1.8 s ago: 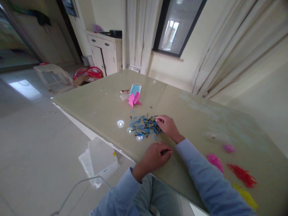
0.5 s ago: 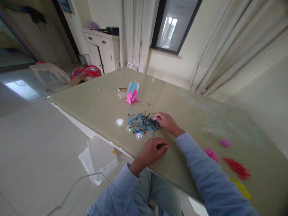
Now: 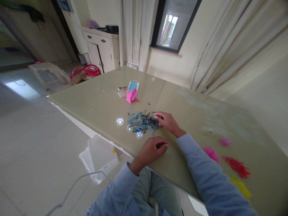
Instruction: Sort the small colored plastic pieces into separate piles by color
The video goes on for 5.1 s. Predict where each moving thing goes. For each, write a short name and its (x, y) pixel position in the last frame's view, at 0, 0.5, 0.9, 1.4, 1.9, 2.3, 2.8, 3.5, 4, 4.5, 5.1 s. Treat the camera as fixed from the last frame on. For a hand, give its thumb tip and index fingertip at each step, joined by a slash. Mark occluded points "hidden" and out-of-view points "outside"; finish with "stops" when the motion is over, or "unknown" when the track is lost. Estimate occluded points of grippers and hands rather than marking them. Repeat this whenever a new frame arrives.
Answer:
small yellow rubber band: (155, 116) (160, 120) (180, 131) (218, 153) (243, 173) (253, 191) hidden hidden hidden hidden hidden
left hand: (167, 145)/(170, 146) (167, 144)/(169, 146) (166, 143)/(167, 144) (166, 143)/(165, 142) (166, 143)/(163, 141) (167, 144)/(163, 141) (166, 144)/(164, 142) (156, 129)/(155, 128) (139, 118)/(141, 118) (137, 115)/(139, 114) (138, 116)/(140, 116)
right hand: (155, 117)/(153, 117) (160, 119)/(161, 119) (185, 132)/(180, 132) (225, 155)/(216, 154) (248, 176)/(243, 174) (258, 191)/(251, 190) (257, 195)/(249, 191) (198, 161)/(193, 159) (198, 163)/(194, 160) stops

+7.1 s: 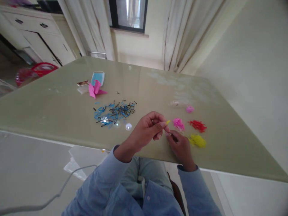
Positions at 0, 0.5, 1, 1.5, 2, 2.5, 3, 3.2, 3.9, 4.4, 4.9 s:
small yellow rubber band: (168, 122) (205, 135) hidden hidden hidden hidden hidden hidden hidden hidden hidden
left hand: (169, 122)/(163, 122) (202, 135)/(205, 138) (196, 134)/(199, 138) (193, 127)/(193, 130) (158, 127)/(157, 127) (140, 128)/(141, 129) stops
right hand: (167, 133)/(165, 133) (166, 136)/(163, 126) (165, 137)/(162, 129) (165, 136)/(164, 137) (174, 136)/(170, 134) (172, 133)/(171, 132) (138, 118)/(136, 117) (132, 115)/(129, 114) (127, 113)/(127, 116) (126, 114)/(126, 116) (131, 113)/(132, 114)

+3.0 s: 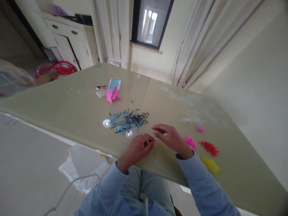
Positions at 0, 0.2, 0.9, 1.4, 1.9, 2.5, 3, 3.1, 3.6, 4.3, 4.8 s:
small blue rubber band: hidden hidden hidden (138, 124) (145, 124) (168, 142) (182, 147) (186, 149) (211, 157) (229, 158) (225, 159)
right hand: (154, 131)/(151, 129) (146, 126)/(143, 124) (140, 123)/(139, 125) (139, 124)/(138, 126) (146, 124)/(146, 125) (173, 143)/(171, 143) (188, 148)/(185, 147) (191, 149)/(188, 148) (213, 161)/(212, 159) (230, 160)/(229, 160) (227, 160)/(226, 159)

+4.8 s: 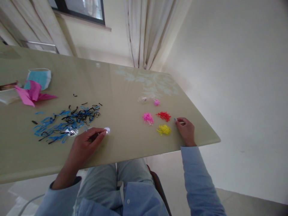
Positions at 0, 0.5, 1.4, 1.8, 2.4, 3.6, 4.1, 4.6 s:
small blue rubber band: hidden hidden hidden hidden (60, 137) (72, 142) (99, 133) (172, 117)
left hand: (105, 133)/(105, 133) (101, 132)/(103, 132) (60, 127)/(68, 127) (59, 131)/(67, 132) (61, 139)/(67, 134) (69, 141)/(79, 138) (101, 132)/(103, 129) (170, 117)/(172, 117)
right hand: (177, 120)/(177, 119) (142, 137)/(140, 137) (129, 142)/(130, 142) (129, 143)/(129, 142) (129, 143)/(130, 142) (130, 142)/(129, 142) (130, 142)/(128, 142) (133, 144)/(129, 144)

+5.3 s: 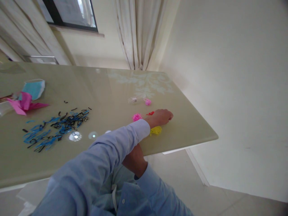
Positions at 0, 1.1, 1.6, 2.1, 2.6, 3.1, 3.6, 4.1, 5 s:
right hand: (113, 149)/(110, 142) (113, 150)/(112, 142) (114, 149)/(111, 143) (113, 150)/(112, 142) (112, 152)/(113, 141) (117, 151)/(116, 149) (122, 147)/(118, 149) (113, 141)/(113, 142) (65, 134)/(69, 136)

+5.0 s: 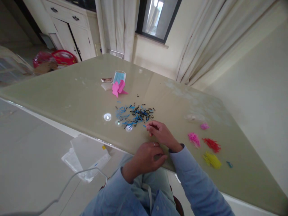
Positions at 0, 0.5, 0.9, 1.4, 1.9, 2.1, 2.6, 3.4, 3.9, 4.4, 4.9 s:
small blue rubber band: (145, 126) (178, 136) (190, 142) (238, 169) (230, 163) stops
small blue rubber band: hidden hidden hidden hidden hidden hidden hidden hidden (132, 123) (131, 123) (164, 131)
left hand: (166, 157)/(164, 159) (163, 154)/(161, 158) (165, 152)/(161, 156) (165, 152)/(161, 155) (165, 152)/(161, 155) (165, 152)/(161, 154) (162, 147)/(159, 151) (131, 123)/(131, 123) (132, 123)/(133, 124) (132, 123)/(132, 124) (163, 134)/(162, 135)
right hand: (147, 126)/(147, 128) (179, 135)/(175, 138) (193, 141)/(188, 142) (242, 170)/(237, 169) (232, 164)/(227, 163) (233, 166)/(230, 163) (201, 163)/(199, 161) (182, 162)/(178, 159) (182, 162)/(179, 159) stops

